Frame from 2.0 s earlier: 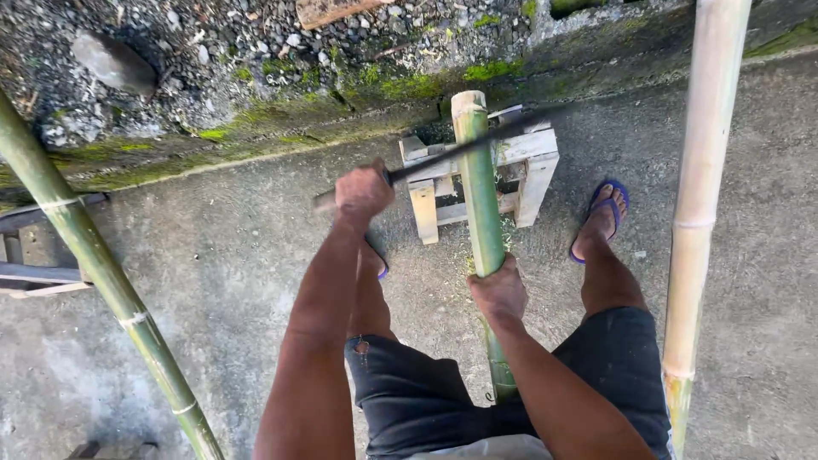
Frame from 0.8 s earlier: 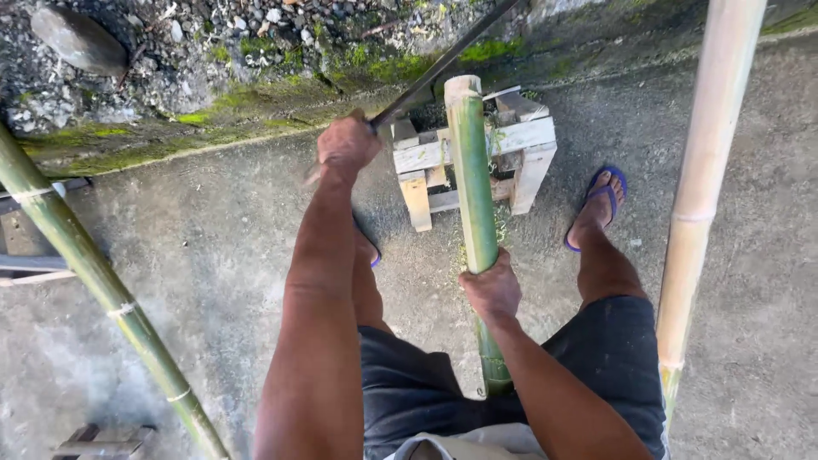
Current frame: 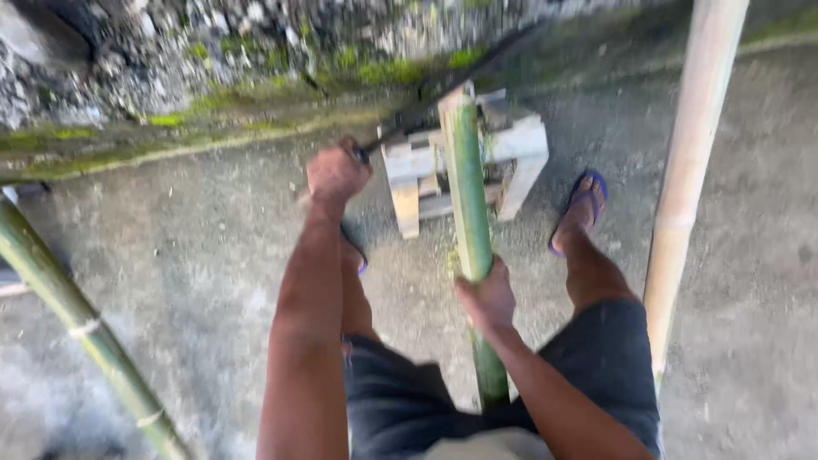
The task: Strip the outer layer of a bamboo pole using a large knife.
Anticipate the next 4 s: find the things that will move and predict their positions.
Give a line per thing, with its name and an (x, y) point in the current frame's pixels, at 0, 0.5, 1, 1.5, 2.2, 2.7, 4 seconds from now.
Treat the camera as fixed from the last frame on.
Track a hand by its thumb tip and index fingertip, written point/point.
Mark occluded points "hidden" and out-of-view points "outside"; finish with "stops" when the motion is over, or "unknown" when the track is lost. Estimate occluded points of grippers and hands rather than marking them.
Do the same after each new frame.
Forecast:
large dark-bladed knife with wooden handle: (422, 107) (434, 104) (433, 106) (437, 104) (440, 94) (460, 134) (374, 400)
left hand: (365, 158)/(351, 142) (365, 131)/(361, 118) (367, 118)/(361, 114) (362, 122)/(363, 111) (373, 133)/(367, 120) (411, 209)/(404, 192) (410, 454)/(425, 438)
right hand: (463, 278)/(490, 255) (502, 94)/(514, 57) (505, 90)/(519, 61) (509, 83)/(522, 58) (508, 86)/(525, 57) (534, 112)/(588, 76) (602, 362)/(599, 361)

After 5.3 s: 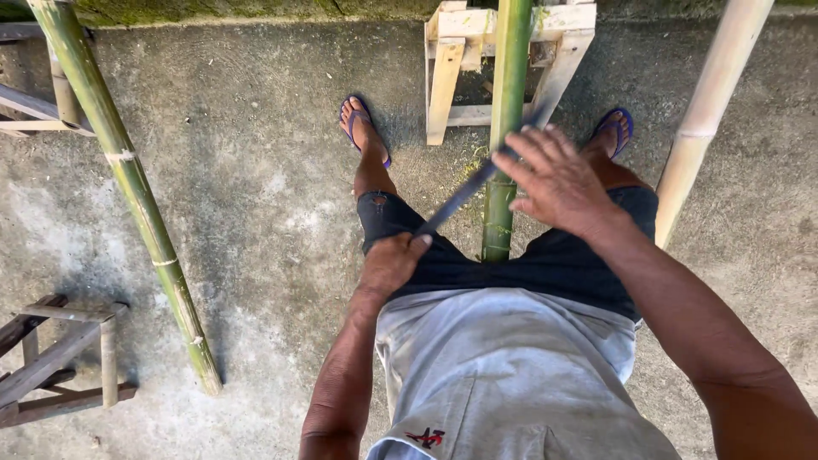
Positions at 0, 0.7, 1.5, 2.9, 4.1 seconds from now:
large dark-bladed knife with wooden handle: (461, 194) (497, 20) outside (491, 48) (488, 97)
left hand: (428, 236)/(415, 255) (419, 54)/(413, 38) outside (415, 58)/(414, 52) (408, 118)/(411, 109)
right hand: (511, 208)/(496, 155) (550, 23)/(563, 15) outside (553, 55)/(582, 40) (545, 114)/(561, 104)

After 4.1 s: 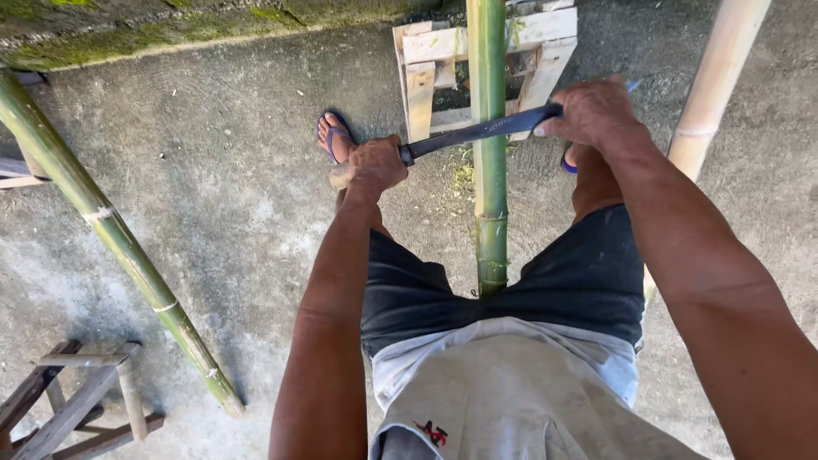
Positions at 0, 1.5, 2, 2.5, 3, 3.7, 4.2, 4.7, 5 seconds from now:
large dark-bladed knife with wooden handle: (478, 130) (494, 0) outside (492, 15) (495, 81) (490, 200) (486, 66) (460, 10) (467, 69)
left hand: (396, 162)/(398, 150) (431, 17)/(400, 24) outside (434, 30)/(403, 27) (426, 100)/(393, 106) (420, 215)/(392, 217) (409, 84)/(378, 95) (389, 34)/(357, 44) (396, 95)/(364, 103)
right hand: (541, 142)/(557, 128) (529, 20)/(536, 11) unknown

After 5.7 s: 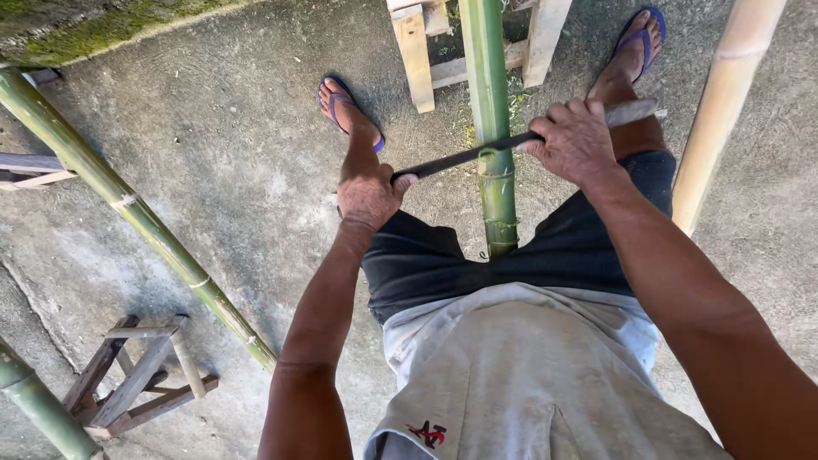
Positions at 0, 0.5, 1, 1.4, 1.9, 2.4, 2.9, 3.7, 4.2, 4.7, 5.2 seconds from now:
large dark-bladed knife with wooden handle: (488, 148) (488, 125) outside outside (483, 85) (486, 90) (485, 124) (508, 20) (505, 125) (476, 72) (482, 81)
left hand: (418, 177)/(389, 181) (414, 155)/(386, 159) outside (392, 38)/(364, 49) (406, 117)/(380, 125) (403, 118)/(376, 130) (408, 144)/(384, 153) (429, 52)/(399, 69) (424, 150)/(400, 159) (397, 114)/(371, 123) (401, 124)/(378, 133)
right hand: (521, 150)/(536, 134) (521, 128)/(537, 116) outside outside (515, 85)/(541, 63) (521, 91)/(543, 81) (517, 127)/(536, 114) (555, 21)/(574, 6) (542, 132)/(555, 113) (507, 72)/(523, 54) (512, 84)/(530, 65)

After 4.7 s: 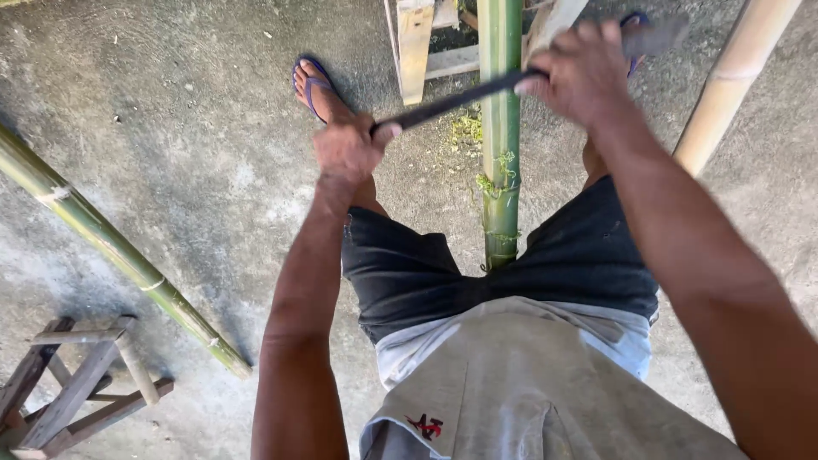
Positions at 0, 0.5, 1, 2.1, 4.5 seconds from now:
large dark-bladed knife with wooden handle: (486, 89) (491, 100) (483, 140) (490, 107) outside
left hand: (400, 129)/(369, 134) (403, 139)/(376, 145) (403, 170)/(375, 175) (410, 142)/(379, 149) outside
right hand: (518, 93)/(534, 73) (522, 105)/(540, 85) (515, 145)/(529, 125) (530, 106)/(551, 82) outside

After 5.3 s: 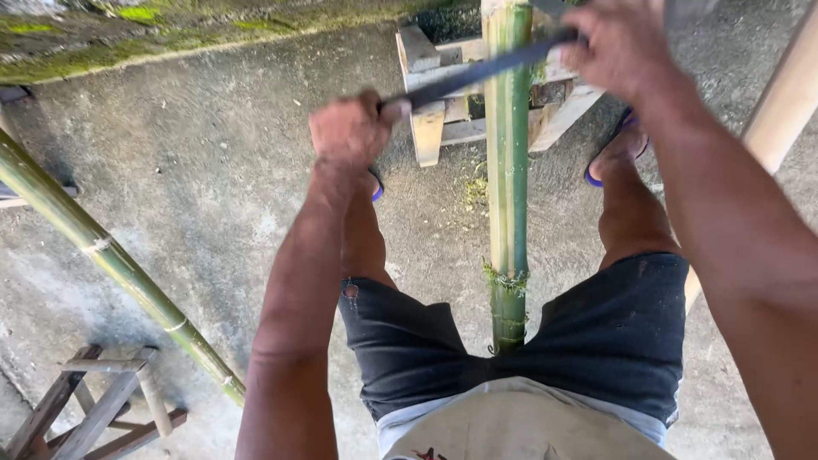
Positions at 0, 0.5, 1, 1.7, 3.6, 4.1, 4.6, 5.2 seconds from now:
large dark-bladed knife with wooden handle: (501, 63) (478, 19) (489, 36) (495, 198) (480, 23) (484, 36) (471, 20) (465, 22)
left hand: (408, 105)/(371, 115) (400, 73)/(363, 90) (404, 93)/(373, 107) (414, 241)/(385, 241) (390, 77)/(355, 89) (389, 73)/(357, 82) (388, 78)/(359, 90) (387, 83)/(356, 91)
right hand: (552, 64)/(557, 39) (563, 18)/(562, 12) (551, 35)/(564, 24) (539, 191)/(553, 158) (537, 15)/(547, 1) (530, 20)/outside (529, 8)/outside outside

